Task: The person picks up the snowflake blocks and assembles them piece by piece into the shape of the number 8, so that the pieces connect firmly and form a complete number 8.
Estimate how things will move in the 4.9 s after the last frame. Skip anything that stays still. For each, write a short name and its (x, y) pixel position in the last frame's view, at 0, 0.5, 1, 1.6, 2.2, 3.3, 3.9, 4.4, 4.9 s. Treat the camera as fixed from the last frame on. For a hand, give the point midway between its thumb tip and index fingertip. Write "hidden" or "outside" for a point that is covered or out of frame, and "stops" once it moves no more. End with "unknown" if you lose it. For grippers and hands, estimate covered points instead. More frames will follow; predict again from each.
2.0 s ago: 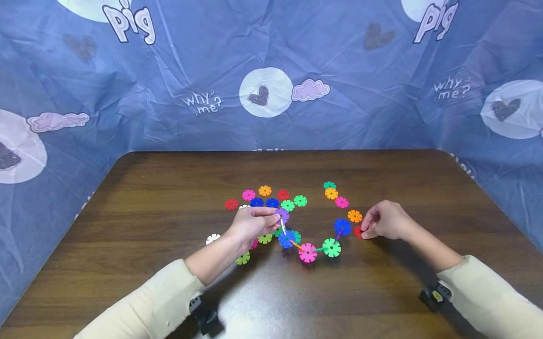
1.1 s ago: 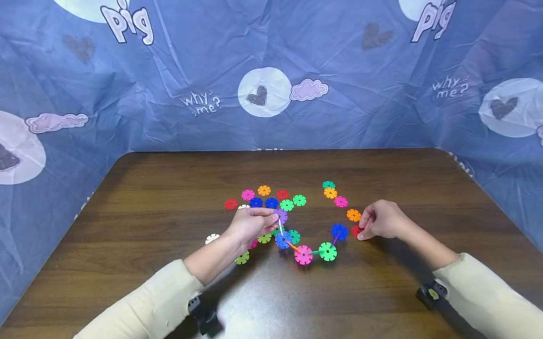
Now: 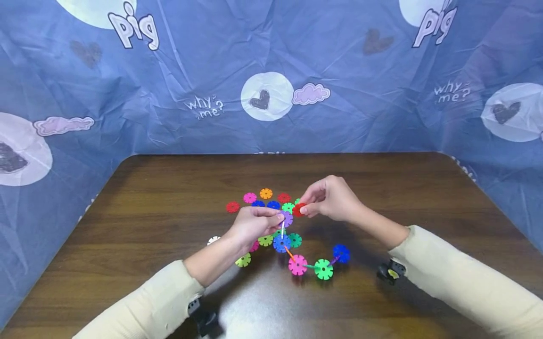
multicolored snowflake block chain: (298, 264) (296, 263) (301, 263) (308, 264) (304, 261) (293, 268) (297, 268) (307, 255) (308, 274)
red snowflake block: (300, 210) (295, 210) (290, 212) (293, 214) (290, 213) (293, 216) (292, 217) (291, 211) (289, 234)
orange snowflake block: (355, 219) (355, 219) (355, 219) (355, 219) (357, 218) (304, 204) (300, 208) (295, 202) (291, 223)
right hand: (297, 209) (292, 209) (287, 209) (316, 205) (352, 217) (302, 200) (297, 207) (293, 199) (288, 216)

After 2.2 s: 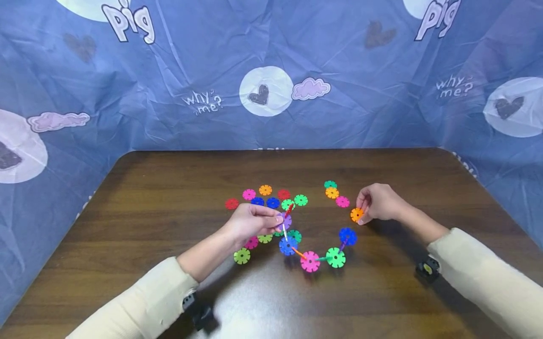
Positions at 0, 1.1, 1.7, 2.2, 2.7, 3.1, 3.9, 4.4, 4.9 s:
multicolored snowflake block chain: (304, 258) (292, 266) (296, 265) (307, 252) (308, 272) (307, 277) (317, 263) (314, 270) (312, 271)
red snowflake block: (289, 210) (292, 213) (291, 214) (290, 209) (288, 231) (287, 235) (288, 235) (288, 241) (288, 241)
orange snowflake block: (357, 215) (303, 202) (299, 206) (294, 199) (291, 220) (290, 224) (287, 225) (287, 228) (288, 229)
pink snowflake block: (343, 202) hidden hidden hidden hidden hidden (342, 200) (325, 204) (303, 218)
right hand: (352, 214) (301, 198) (297, 204) (293, 196) (287, 213) (290, 213) (338, 200) (320, 202) (299, 216)

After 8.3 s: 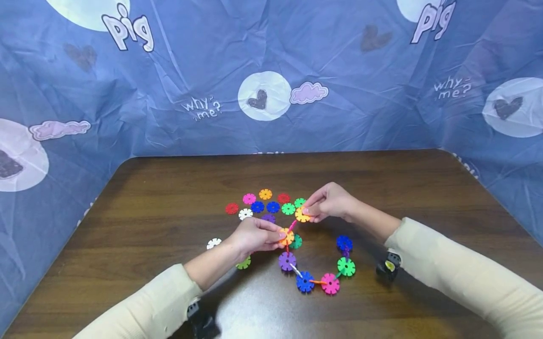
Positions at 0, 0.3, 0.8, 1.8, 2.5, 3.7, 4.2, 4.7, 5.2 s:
multicolored snowflake block chain: (305, 282) (306, 283) (308, 285) (324, 281) stops
red snowflake block: (287, 250) (287, 251) (289, 251) (299, 260) stops
orange snowflake block: (286, 237) (287, 237) (289, 239) (292, 248) (287, 250) stops
pink snowflake block: (293, 225) (294, 227) (295, 228) (294, 236) (290, 238) stops
orange snowflake block: (303, 214) (304, 217) (304, 218) (298, 224) (292, 227) stops
teal green snowflake block: (330, 187) (330, 187) (330, 187) (330, 187) (330, 187) (323, 196) (314, 211) (308, 221) (305, 221)
right hand: (301, 209) (300, 213) (298, 215) (293, 215) (315, 184) (320, 194) (311, 207) (306, 216) (303, 216)

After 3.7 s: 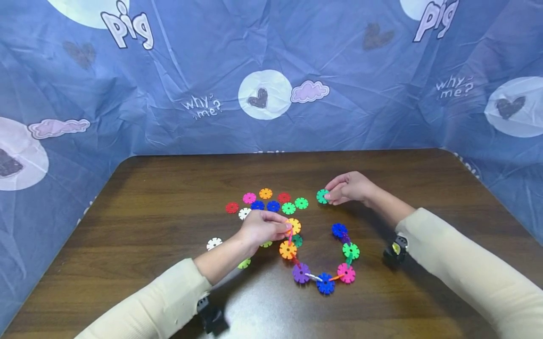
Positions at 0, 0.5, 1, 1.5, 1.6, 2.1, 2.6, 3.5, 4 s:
red snowflake block: (295, 262) (294, 261) (294, 261) (296, 263) (295, 263) (296, 264) (297, 267) (307, 266) (296, 272)
orange snowflake block: (288, 250) (287, 249) (286, 250) (288, 251) (288, 252) (288, 252) (290, 255) (298, 257) (287, 262)
pink snowflake block: (290, 237) (289, 237) (288, 238) (289, 239) (289, 239) (289, 241) (290, 243) (296, 245) (287, 250)
orange snowflake block: (293, 227) (292, 226) (291, 227) (290, 228) (290, 228) (292, 229) (293, 230) (295, 232) (287, 237)
teal green snowflake block: (323, 196) (315, 211) (309, 221) (306, 221) (306, 221) (302, 222) (302, 223) (302, 223) (295, 229)
left hand: (288, 223) (287, 222) (286, 222) (286, 223) (286, 224) (286, 224) (287, 225) (290, 228) (282, 233)
right hand: (320, 193) (312, 207) (306, 216) (304, 216) (303, 217) (301, 219) (299, 220) (303, 209) (294, 200)

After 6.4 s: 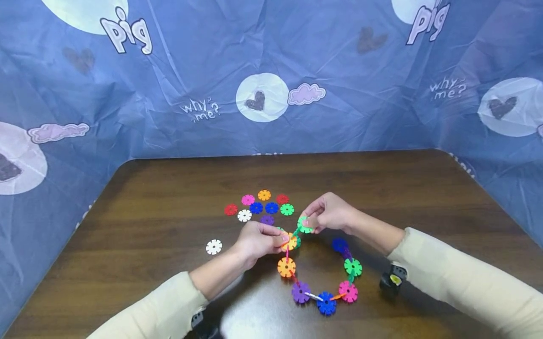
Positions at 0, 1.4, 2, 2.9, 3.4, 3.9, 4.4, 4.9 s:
multicolored snowflake block chain: (316, 299) (311, 289) (315, 288) (330, 290) (331, 294) (330, 293) (328, 293) (329, 289)
red snowflake block: (294, 280) (291, 272) (294, 273) (306, 286) (306, 294) (305, 294) (303, 293) (305, 289)
orange snowflake block: (286, 267) (283, 260) (285, 262) (295, 277) (293, 290) (292, 290) (289, 289) (293, 285)
pink snowflake block: (287, 254) (284, 248) (284, 249) (289, 265) (285, 279) (283, 279) (282, 276) (285, 274)
orange snowflake block: (288, 242) (285, 235) (285, 237) (285, 252) (278, 266) (277, 268) (275, 265) (277, 263)
teal green snowflake block: (296, 233) (293, 229) (292, 230) (289, 241) (282, 254) stops
light green snowflake block: (305, 224) (303, 224) (302, 223) (296, 232) (287, 242) (284, 243) (283, 241) (284, 238)
right hand: (299, 222) (297, 221) (294, 220) (292, 225) (288, 229) (290, 234) stops

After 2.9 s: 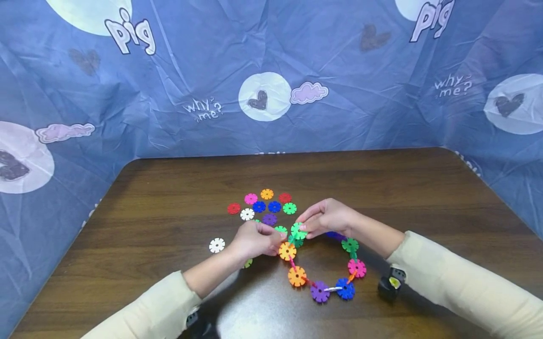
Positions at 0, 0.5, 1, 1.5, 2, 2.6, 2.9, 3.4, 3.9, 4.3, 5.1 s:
multicolored snowflake block chain: (333, 289) (334, 293) (332, 292) (330, 292) (332, 288) (329, 285) (330, 281) (323, 282) (318, 284) (313, 288) (345, 242)
red snowflake block: (309, 284) (308, 292) (307, 293) (306, 292) (307, 288) (306, 282) (311, 279) (303, 275) (296, 278) (292, 281) (332, 246)
orange snowflake block: (297, 276) (295, 288) (294, 289) (292, 287) (295, 284) (294, 277) (297, 275) (290, 271) (282, 272) (279, 273) (318, 249)
pink snowflake block: (292, 264) (288, 277) (286, 278) (284, 275) (288, 273) (287, 265) (290, 263) (284, 259) (278, 260) (276, 260) (307, 241)
orange snowflake block: (288, 250) (281, 265) (279, 266) (278, 264) (280, 261) (280, 254) (282, 252) (276, 250) (272, 249) (271, 247) (296, 235)
teal green snowflake block: (292, 240) (284, 253) (282, 253) (281, 251) (283, 249) (283, 242) (284, 241) (281, 238) (276, 239) (277, 237) (293, 222)
light green snowflake block: (299, 231) (289, 241) (287, 242) (286, 240) (287, 237) (288, 230) (288, 230) (286, 230) (285, 230) (287, 229) (291, 210)
dark green snowflake block: (298, 241) (298, 241) (297, 238) (298, 235) (297, 232) (296, 226) (297, 224) (296, 226) (294, 226) (297, 225) (297, 200)
left hand: (284, 234) (285, 234) (282, 235) (282, 234) (282, 232) (284, 225) (283, 226) (281, 226) (280, 226) (282, 224) (285, 208)
right hand: (294, 224) (290, 228) (293, 233) (295, 230) (295, 230) (290, 224) (293, 217) (309, 222) (305, 219) (305, 219) (311, 177)

